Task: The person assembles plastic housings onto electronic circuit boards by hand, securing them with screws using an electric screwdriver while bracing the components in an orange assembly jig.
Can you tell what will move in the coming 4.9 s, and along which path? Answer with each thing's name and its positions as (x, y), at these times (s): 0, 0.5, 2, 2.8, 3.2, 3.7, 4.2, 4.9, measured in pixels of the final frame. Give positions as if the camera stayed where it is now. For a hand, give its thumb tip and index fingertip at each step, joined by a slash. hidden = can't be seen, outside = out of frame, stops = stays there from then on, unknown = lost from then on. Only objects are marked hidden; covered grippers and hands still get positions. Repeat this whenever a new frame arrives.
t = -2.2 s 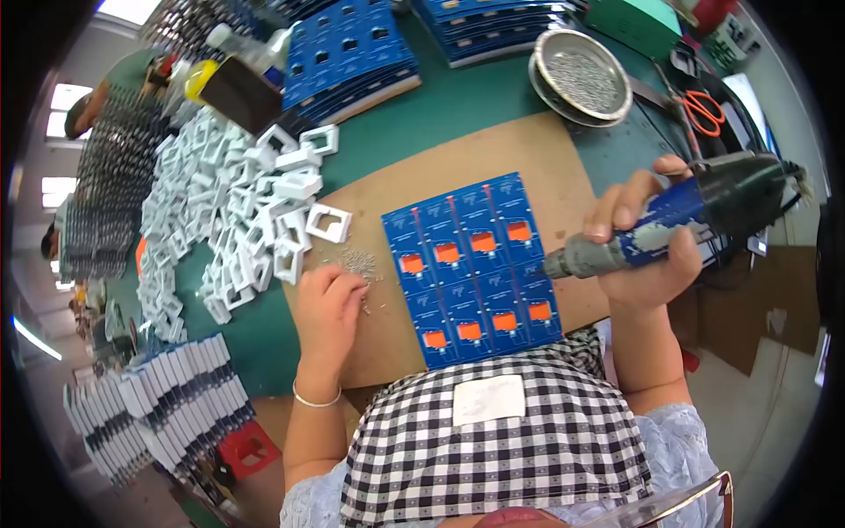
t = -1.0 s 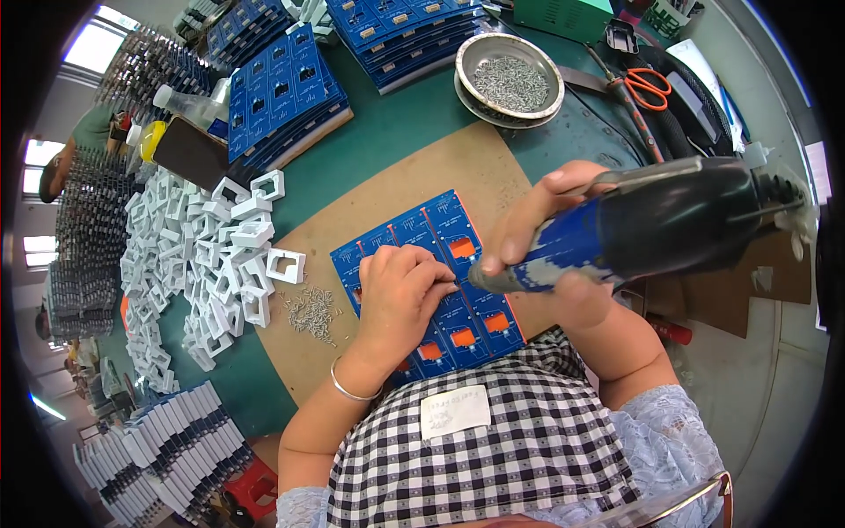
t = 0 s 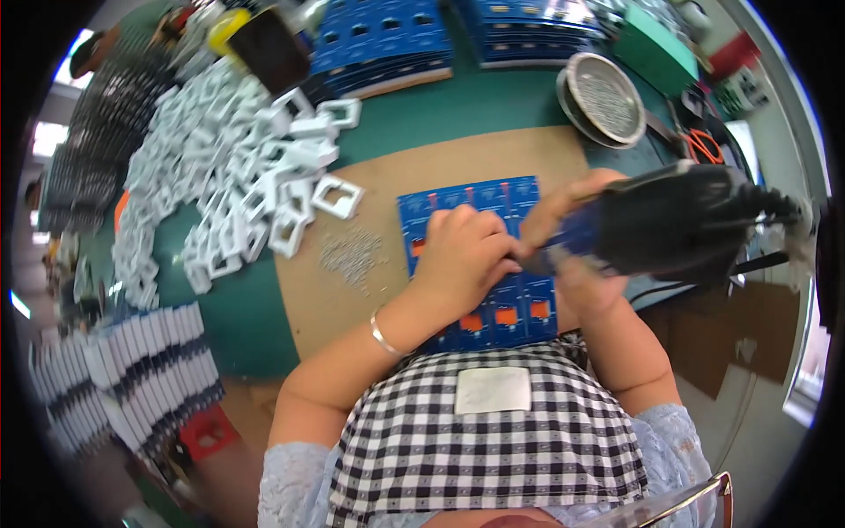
blue and black electric screwdriver: (640, 227) (662, 215) (705, 251) (594, 233) (670, 214) (709, 258) (701, 258) (685, 262)
left hand: (509, 267)/(511, 252) (375, 247)/(375, 233) (498, 269)/(506, 253) (475, 230)/(478, 220) (509, 255)/(515, 245) (525, 260)/(529, 251) stops
right hand: (515, 269)/(545, 180) (679, 220)/(650, 152) (673, 269)/(668, 177) (504, 273)/(520, 196) (677, 212)/(654, 163) (696, 273)/(695, 198) (637, 280)/(657, 194) (636, 251)/(624, 187)

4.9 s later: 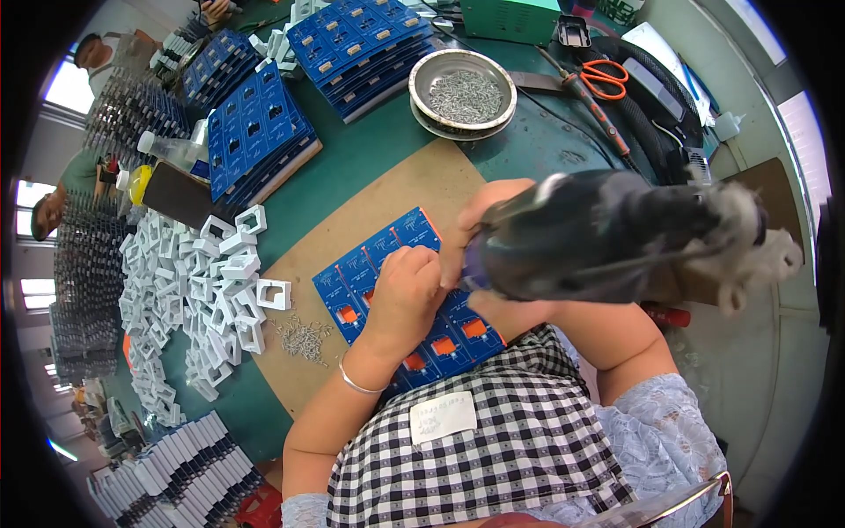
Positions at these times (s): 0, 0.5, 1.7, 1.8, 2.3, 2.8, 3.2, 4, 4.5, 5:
blue and black electric screwdriver: (574, 240) (524, 189) (610, 195) (587, 188) (566, 201) (557, 345) (454, 467) (381, 483) (365, 492) (387, 448)
left hand: (449, 281)/(447, 273) (381, 305)/(377, 284) (285, 348)/(281, 338) (289, 345)/(287, 336) (302, 345)/(296, 337) (389, 396)/(380, 396) (402, 400)/(392, 398) (402, 395)/(391, 394) (409, 397)/(393, 390) (417, 391)/(398, 382)
right hand: (493, 261)/(465, 196) (444, 289)/(431, 201) (634, 193)/(585, 133) (609, 170)/(567, 134) (564, 169)/(554, 169) (612, 373)/(552, 236) (460, 511)/(424, 383) (395, 498)/(333, 435) (373, 501)/(337, 452) (375, 462)/(358, 387)

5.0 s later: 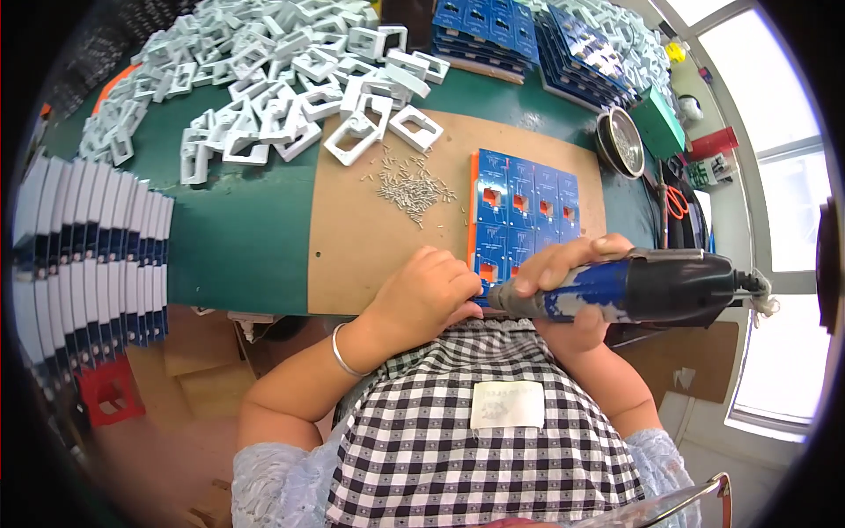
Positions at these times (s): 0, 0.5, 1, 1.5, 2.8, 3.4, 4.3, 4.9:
blue and black electric screwdriver: (623, 290) (688, 300) (673, 258) (669, 273) (688, 307) (683, 317) (658, 309) (640, 312)
blue circuit board panel on orange jig: (528, 227) (549, 236) (550, 239) (534, 235) stops
left hand: (474, 313)/(472, 292) (487, 294)/(497, 287) (484, 311)/(492, 283) (492, 278)/(479, 228) (365, 217)/(370, 207) (479, 318)/(489, 309) (495, 318)/(498, 307) (498, 327)/(512, 286)
right hand: (573, 319)/(601, 234) (699, 308)/(701, 250) (662, 242)/(677, 226) (651, 258)/(672, 232) (705, 318)/(710, 269) (693, 353)/(694, 269) (633, 369)/(659, 269) (606, 371)/(635, 277)

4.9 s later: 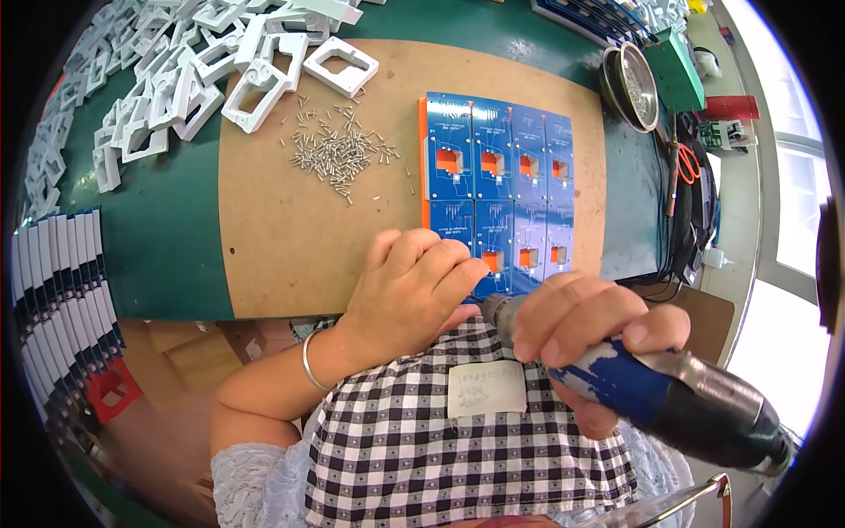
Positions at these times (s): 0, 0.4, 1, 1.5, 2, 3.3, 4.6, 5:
blue and black electric screwdriver: (647, 385) (652, 267) (681, 313) (685, 323) (685, 367) (653, 254) (692, 318) (686, 313)
left hand: (466, 314)/(484, 269) (476, 310)/(484, 274) (343, 201)/(350, 198) (445, 295)/(460, 291) (454, 298)/(462, 288) (476, 307)/(482, 274) (323, 147)/(330, 134) (332, 138)/(337, 126)
right hand: (581, 444)/(655, 335) (694, 293)/(668, 193) (702, 347)/(703, 246) (687, 363)/(693, 256) (658, 416)/(709, 303) (686, 266)/(659, 188) (698, 352)/(703, 262) (699, 343)/(698, 257)

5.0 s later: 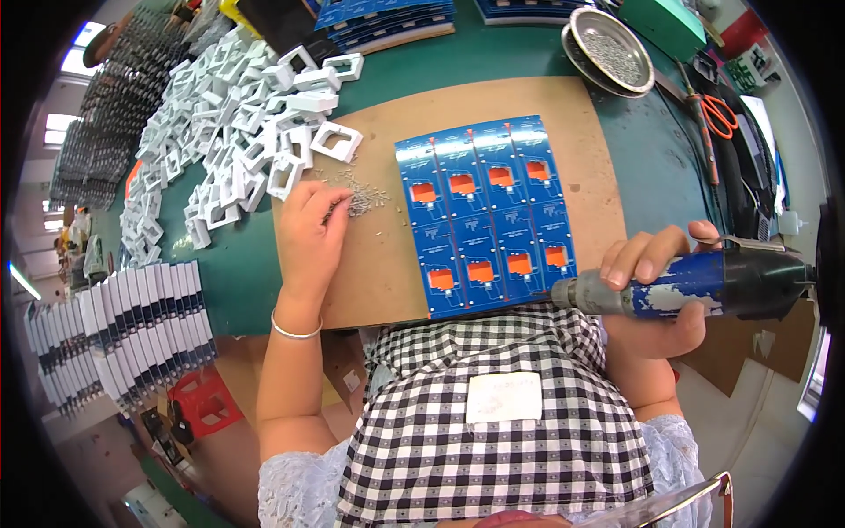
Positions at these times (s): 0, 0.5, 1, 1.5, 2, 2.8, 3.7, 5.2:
blue and black electric screwdriver: (689, 285) (692, 276) (700, 295) (696, 300) (694, 298) (692, 298) (598, 377) (719, 302)
left hand: (342, 199)/(342, 190) (390, 254)/(398, 238) (473, 297)/(476, 291) (489, 301)/(495, 296) (496, 296)/(495, 294) (498, 302)/(497, 296) (516, 306)/(513, 293) (388, 206)/(388, 206)
right hand: (709, 322)/(696, 208) (709, 305)/(693, 202) (712, 330)/(702, 218) (702, 333)/(687, 216) (697, 338)/(682, 211) (701, 351)/(685, 200) (528, 431)/(567, 305) (726, 332)/(720, 222)

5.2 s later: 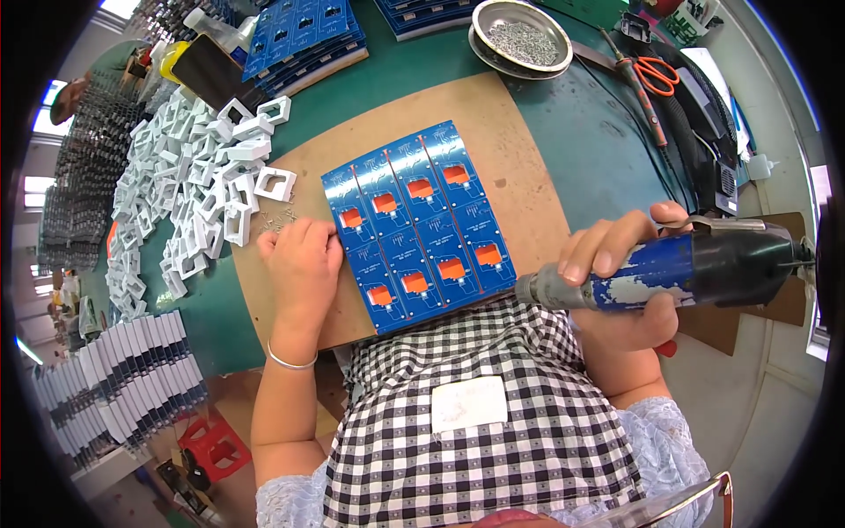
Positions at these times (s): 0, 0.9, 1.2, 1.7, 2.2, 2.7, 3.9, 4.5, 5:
blue and black electric screwdriver: (663, 272) (672, 268) (666, 269) (640, 292) (611, 325) (596, 227) (673, 248) (674, 263) (644, 288)
left hand: (332, 234)/(331, 234) (460, 301)/(464, 291) (464, 300)/(462, 292) (470, 299)/(470, 289) (477, 301)/(477, 278) (490, 300)/(484, 280) (468, 288)/(475, 281) (470, 289)/(478, 282) (479, 289)/(483, 277)
right hand: (676, 305)/(651, 183) (690, 296)/(663, 183) (684, 301)/(658, 186) (584, 371)/(607, 212) (500, 363)/(531, 261) (625, 270)/(583, 166) (704, 260)/(670, 176) (697, 287)/(666, 180) (595, 352)/(616, 212)

